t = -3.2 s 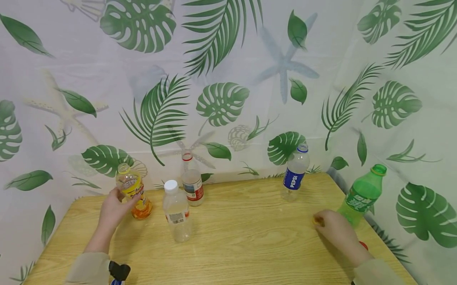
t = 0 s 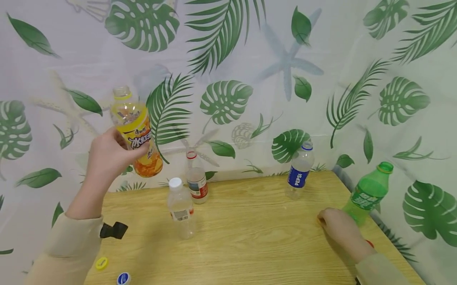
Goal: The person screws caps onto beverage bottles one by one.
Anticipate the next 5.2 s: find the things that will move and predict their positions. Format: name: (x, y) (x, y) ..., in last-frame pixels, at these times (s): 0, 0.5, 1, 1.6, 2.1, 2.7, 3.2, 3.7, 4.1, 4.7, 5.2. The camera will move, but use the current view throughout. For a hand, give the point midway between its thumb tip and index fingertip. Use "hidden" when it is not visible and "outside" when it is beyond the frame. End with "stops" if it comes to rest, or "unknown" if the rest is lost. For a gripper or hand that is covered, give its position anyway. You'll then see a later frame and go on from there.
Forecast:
yellow-labeled iced tea bottle: (136, 133) (158, 125) (181, 134) (205, 156) (217, 184) (224, 210) (228, 223) (226, 230) stops
left hand: (156, 140) (176, 132) (197, 141) (218, 159) (230, 184) (235, 206) (238, 216) (237, 222) (239, 222) (242, 215) (242, 216)

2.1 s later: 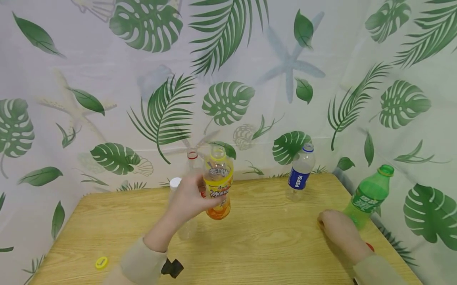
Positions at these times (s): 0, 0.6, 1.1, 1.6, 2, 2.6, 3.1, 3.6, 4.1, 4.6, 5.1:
yellow-labeled iced tea bottle: (218, 184) (225, 210) (228, 224) (227, 231) stops
orange bottle cap: (321, 223) (320, 223) (320, 223) (320, 223) (320, 223) (320, 223) (319, 223) (320, 223) (314, 212) (300, 203) (284, 199)
left hand: (231, 185) (235, 206) (239, 217) (237, 223) (239, 222) (243, 216) stops
right hand: (323, 218) (323, 218) (322, 218) (322, 218) (322, 218) (322, 218) (322, 218) (322, 216) (315, 209) (300, 199) (286, 196)

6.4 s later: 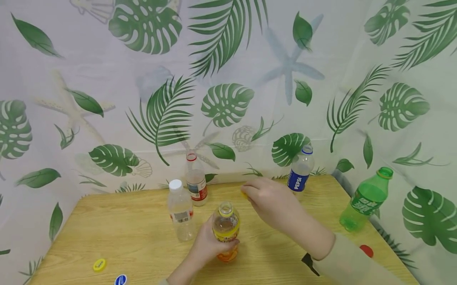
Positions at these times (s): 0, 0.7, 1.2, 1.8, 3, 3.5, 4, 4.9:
orange bottle cap: (245, 194) (228, 202) (225, 209) (224, 210) (226, 205) stops
right hand: (251, 187) (237, 193) (235, 199) (233, 202) stops

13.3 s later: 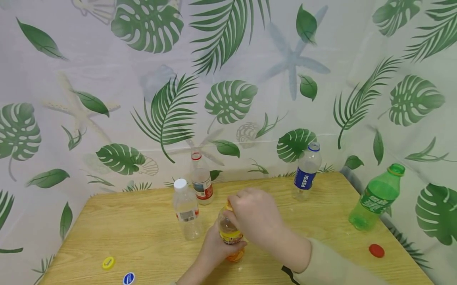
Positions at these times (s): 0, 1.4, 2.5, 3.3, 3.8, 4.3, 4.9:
yellow-labeled iced tea bottle: (231, 233) (233, 233) (229, 224) (221, 212) (216, 210) stops
orange bottle cap: (229, 205) (232, 208) (227, 199) (218, 187) (214, 185) stops
left hand: (247, 222) (247, 221) (233, 221) (225, 213) (222, 213) (222, 212) (217, 209)
right hand: (235, 203) (239, 216) (236, 209) (228, 199) (224, 197) (225, 194) (228, 193)

